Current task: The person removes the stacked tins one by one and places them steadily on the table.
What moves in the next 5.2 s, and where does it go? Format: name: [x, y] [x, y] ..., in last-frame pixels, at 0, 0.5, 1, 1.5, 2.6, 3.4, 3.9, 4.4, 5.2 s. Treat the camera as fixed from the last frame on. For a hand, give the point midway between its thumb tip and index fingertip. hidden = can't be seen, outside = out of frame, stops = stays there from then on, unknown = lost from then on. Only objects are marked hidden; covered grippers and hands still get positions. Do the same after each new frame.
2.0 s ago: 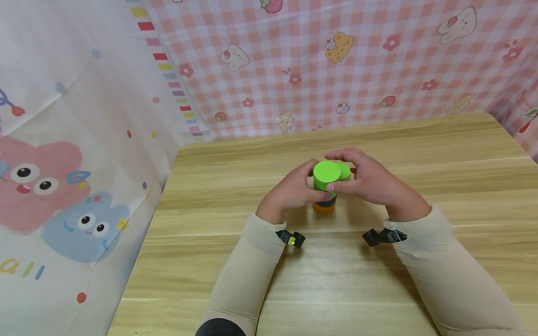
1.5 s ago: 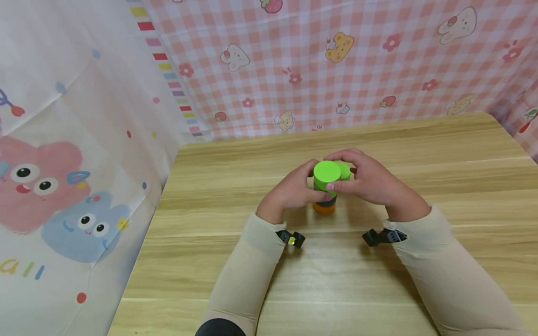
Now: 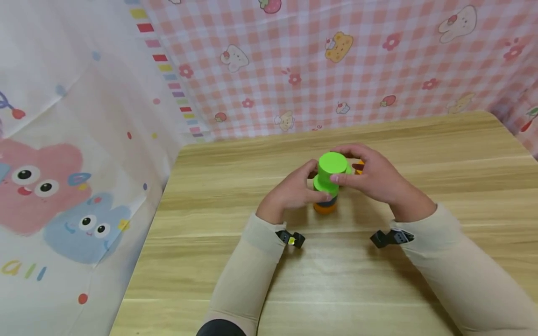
round green tin: [332, 167] [345, 170] [356, 170] [363, 166] [370, 164] [373, 163] [377, 161] [383, 158] [390, 157]
right hand: [327, 165] [338, 167] [348, 167] [354, 165] [363, 162] [364, 161] [368, 159] [375, 155] [381, 154]

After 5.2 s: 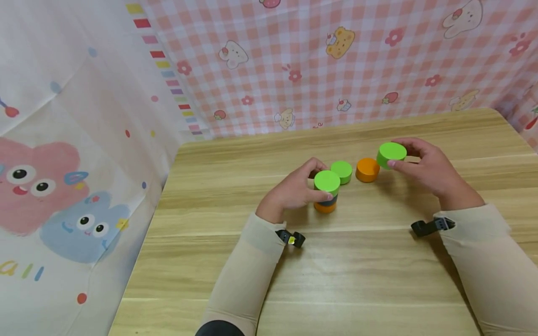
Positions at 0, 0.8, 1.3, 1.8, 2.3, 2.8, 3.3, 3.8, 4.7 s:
round green tin: [392, 155] [398, 156] [399, 157] [402, 159] [401, 162] [401, 166] [399, 168] stops
right hand: [383, 153] [387, 153] [388, 154] [391, 155] [391, 158] [389, 162] [389, 164] [388, 165] [381, 146]

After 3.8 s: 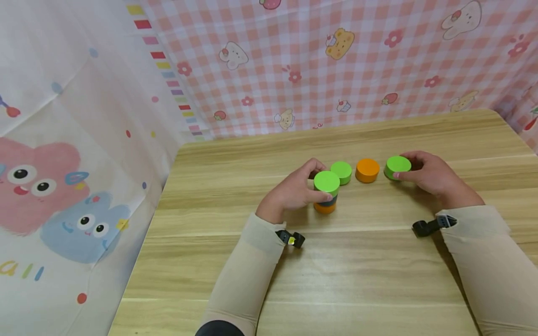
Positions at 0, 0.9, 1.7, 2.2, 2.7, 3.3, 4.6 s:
right hand: [388, 165] [380, 147] [352, 164] [340, 174] [332, 178] stops

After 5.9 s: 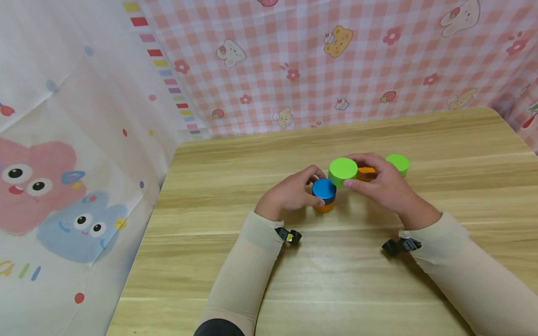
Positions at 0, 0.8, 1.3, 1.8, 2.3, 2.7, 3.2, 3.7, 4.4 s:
round green tin: [343, 172] [358, 163] [364, 161] [372, 161] [382, 161] [390, 158] [404, 154] [413, 152] [424, 153]
right hand: [340, 169] [353, 159] [358, 158] [365, 157] [374, 156] [382, 153] [395, 147] [407, 145] [418, 146]

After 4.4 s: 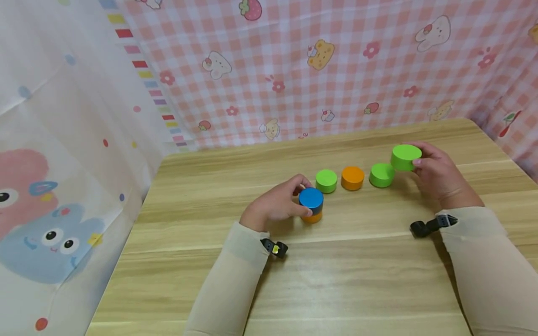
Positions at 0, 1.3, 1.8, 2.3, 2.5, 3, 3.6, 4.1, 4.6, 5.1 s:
round green tin: [405, 158] [406, 168] [410, 174] stops
round blue tin: [311, 201] [311, 201] [311, 201] [311, 201] [311, 201] [311, 201] [311, 201] [311, 200] [311, 201] [321, 190]
right hand: [401, 153] [399, 162] [403, 161] [400, 147] [390, 143] [350, 161] [320, 187] [311, 196] [310, 197] [321, 187]

